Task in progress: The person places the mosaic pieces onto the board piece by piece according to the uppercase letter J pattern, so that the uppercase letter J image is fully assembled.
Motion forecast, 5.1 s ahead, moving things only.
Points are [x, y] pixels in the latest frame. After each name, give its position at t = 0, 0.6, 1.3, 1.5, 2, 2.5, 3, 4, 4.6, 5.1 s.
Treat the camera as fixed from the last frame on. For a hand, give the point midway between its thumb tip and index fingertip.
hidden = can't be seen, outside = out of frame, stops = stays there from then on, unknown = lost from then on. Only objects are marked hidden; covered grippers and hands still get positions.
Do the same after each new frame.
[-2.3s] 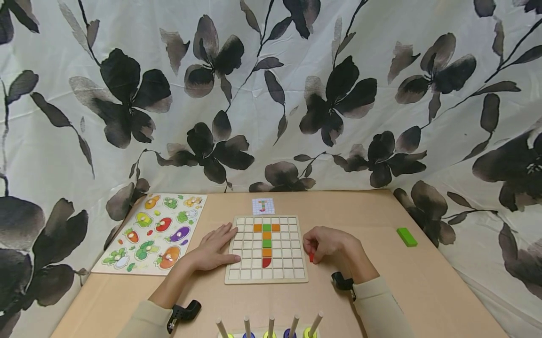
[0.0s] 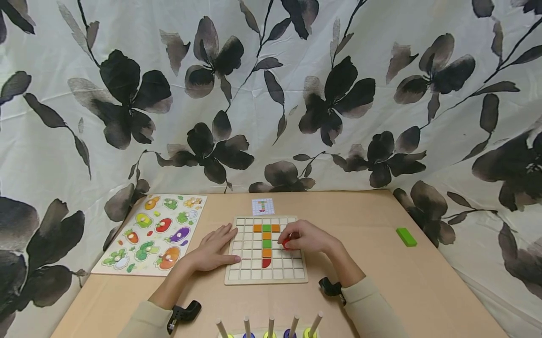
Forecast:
red quarter-circle mosaic piece: [286, 241] [272, 238] [261, 250] [259, 252] [257, 256] [255, 259] stops
right hand: [281, 246] [268, 245] [260, 252] [257, 255] [254, 259] [251, 259] [251, 262] [252, 266] stops

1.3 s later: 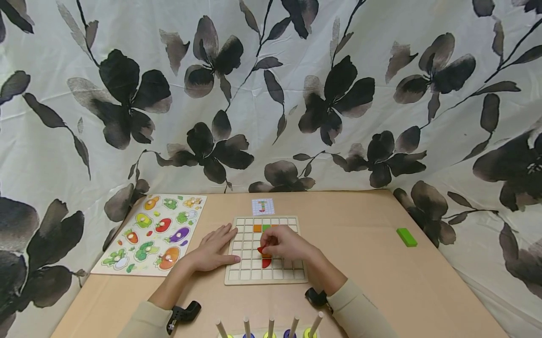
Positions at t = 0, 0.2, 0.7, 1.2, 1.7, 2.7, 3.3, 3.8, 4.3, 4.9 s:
red quarter-circle mosaic piece: [261, 250] [258, 252] [257, 256] [255, 259] stops
right hand: [260, 252] [257, 255] [253, 259] [250, 259] [251, 262] stops

